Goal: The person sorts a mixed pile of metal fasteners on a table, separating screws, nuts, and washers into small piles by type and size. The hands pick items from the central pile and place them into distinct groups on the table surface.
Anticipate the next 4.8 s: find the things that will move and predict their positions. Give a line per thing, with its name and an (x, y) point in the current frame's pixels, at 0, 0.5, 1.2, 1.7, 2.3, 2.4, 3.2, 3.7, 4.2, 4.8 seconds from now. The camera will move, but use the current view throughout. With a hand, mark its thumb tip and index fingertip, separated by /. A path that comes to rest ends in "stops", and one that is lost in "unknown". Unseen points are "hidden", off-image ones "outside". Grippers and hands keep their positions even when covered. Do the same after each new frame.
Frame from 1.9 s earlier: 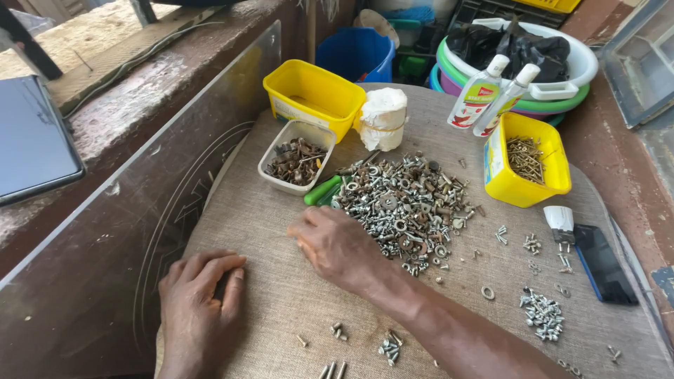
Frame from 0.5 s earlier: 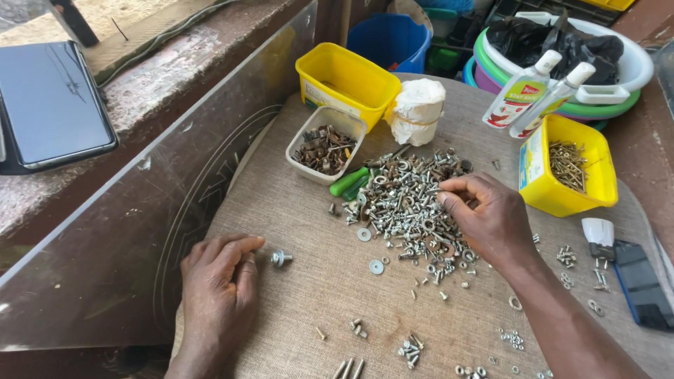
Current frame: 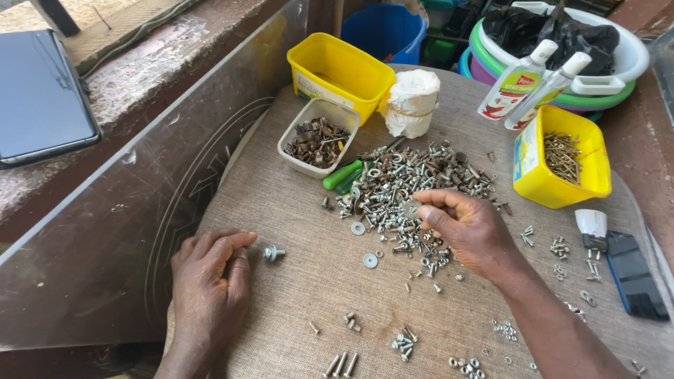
large dull grey washer: (412, 210) (383, 236) (353, 245) (345, 234) stops
shiny washer with small hole: (370, 260) (370, 260) (370, 260) (370, 260) (370, 260) (372, 263) (355, 200) hidden hidden hidden
left hand: (240, 251)/(256, 239) (242, 253)/(258, 239) (246, 253)/(258, 240) (246, 254)/(258, 241) (246, 254)/(257, 241) (246, 254)/(257, 241) (248, 252)/(261, 239) (241, 249)/(250, 233) (223, 244)/(234, 232) (236, 241)/(245, 228)
right hand: (422, 214)/(415, 197) (394, 235)/(380, 223) (360, 250)/(362, 241) (362, 233)/(352, 225) (362, 234)/(362, 222) (366, 248)/(369, 248) (361, 197)/(356, 193) (353, 188)/(345, 196) (347, 177)/(345, 182) (351, 220)/(341, 218)

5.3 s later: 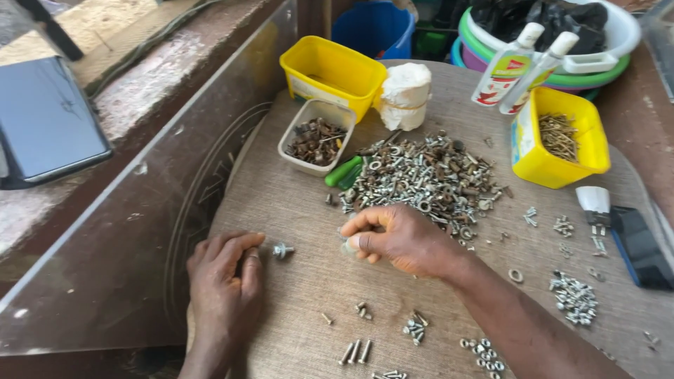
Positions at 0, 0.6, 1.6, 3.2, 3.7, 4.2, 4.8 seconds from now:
shiny washer with wide hole: (351, 223) (351, 223) hidden (588, 278) (601, 274) (417, 266) (331, 271)
shiny washer with small hole: (348, 248) (273, 280) stops
left hand: (253, 254)/(263, 240) (246, 257)/(262, 241) (239, 253)/(245, 246) unknown
right hand: (350, 243)/(342, 237) (294, 279)/(291, 283) (369, 221)/(356, 222) (605, 284)/(597, 280) (620, 274)/(606, 278) (426, 262)/(425, 268) (335, 261)/(344, 274)

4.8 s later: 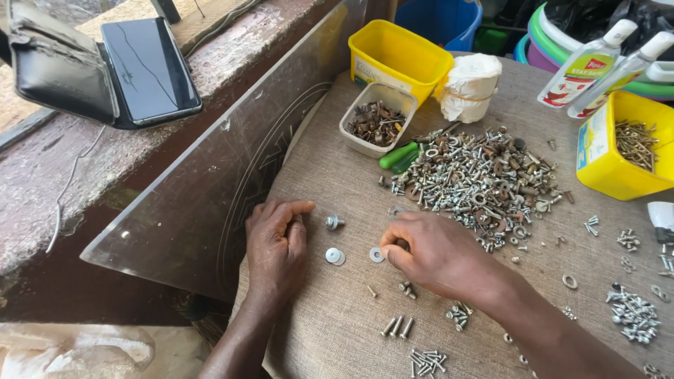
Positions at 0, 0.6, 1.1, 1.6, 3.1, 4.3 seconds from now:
shiny washer with wide hole: (377, 254) (359, 237) stops
left hand: (296, 218)/(313, 209) (283, 213)/(302, 200) (263, 210)/(280, 200) (280, 361)/(283, 351) (329, 71)/(343, 75) (383, 98)/(381, 81)
right hand: (386, 244)/(393, 258) (446, 253)/(438, 252) (521, 231)/(512, 226) (515, 247)/(504, 237) (431, 157)/(428, 151) (491, 193)/(487, 187)

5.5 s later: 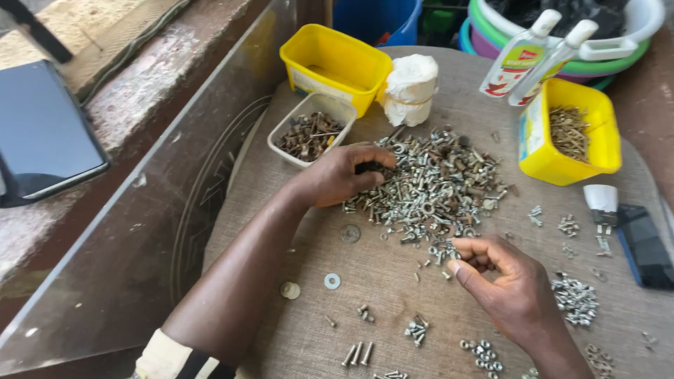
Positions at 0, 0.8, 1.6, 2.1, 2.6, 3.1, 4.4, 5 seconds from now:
steel hex nut: (455, 254) (480, 247) (457, 284) (489, 267) (439, 271) (376, 236) stops
left hand: (381, 180)/(395, 164) (359, 181)/(379, 160) (364, 174)/(379, 158) (362, 174)/(377, 158) (369, 172)/(383, 156) (358, 171)/(381, 158) (370, 200)/(378, 198) (344, 150)/(359, 146)
right hand: (453, 268)/(454, 246) (477, 258)/(480, 240) (459, 294)/(451, 277) (484, 279)/(487, 266) (440, 283)/(438, 270) (386, 240)/(382, 231) (415, 219)/(409, 208) (380, 213)/(375, 204)

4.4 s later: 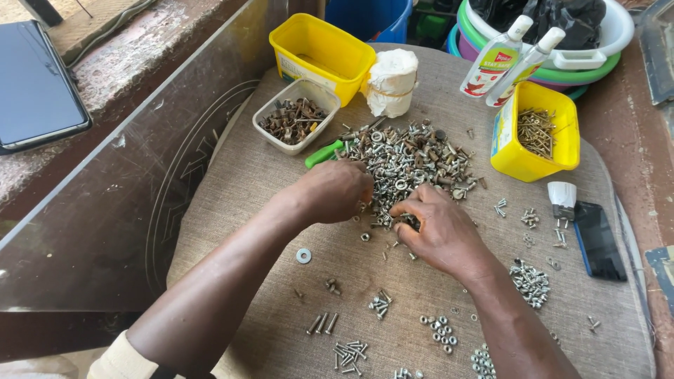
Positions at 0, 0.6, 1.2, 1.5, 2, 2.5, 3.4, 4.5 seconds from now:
steel hex nut: (365, 237) (365, 237) (365, 237) (365, 237) (365, 237) (365, 237) (368, 246) (334, 246)
steel hex nut: hidden hidden hidden (378, 216) (437, 278) (432, 314) hidden hidden
left hand: (356, 203)/(364, 202) (332, 151)/(347, 148) (228, 121)/(229, 108) (238, 134)/(235, 113) (238, 135)/(240, 115) (240, 132)/(242, 114) (247, 136)/(251, 117) (250, 130)/(254, 114)
right hand: (400, 224)/(394, 213) (365, 217)/(361, 208) (371, 218)/(364, 213) (385, 221)/(381, 215) (443, 282)/(437, 278) (444, 310)/(428, 295) (374, 250)/(369, 241) (340, 256)/(339, 244)

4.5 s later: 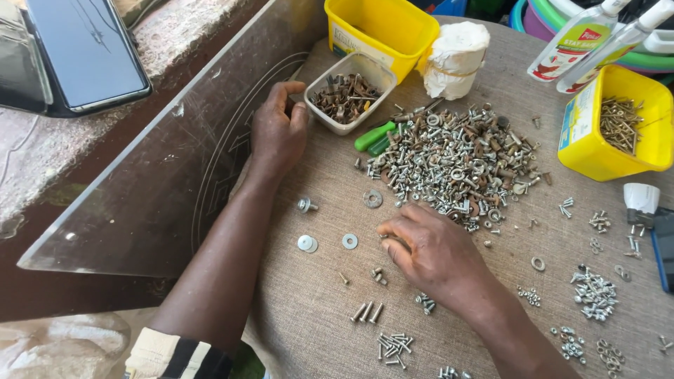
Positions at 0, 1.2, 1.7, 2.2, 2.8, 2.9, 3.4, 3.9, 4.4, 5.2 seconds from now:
short silver screw: hidden hidden (444, 239) (485, 246) (451, 281) (452, 280) (445, 283) hidden hidden hidden
right hand: (386, 246)/(384, 233) (365, 262)/(368, 269) (454, 242)/(456, 240) (492, 257)/(486, 247) (460, 285)/(450, 245) (460, 287)/(453, 243) (449, 284)/(441, 249) (457, 276)/(448, 258) (436, 231)/(445, 228) (438, 234)/(436, 230)

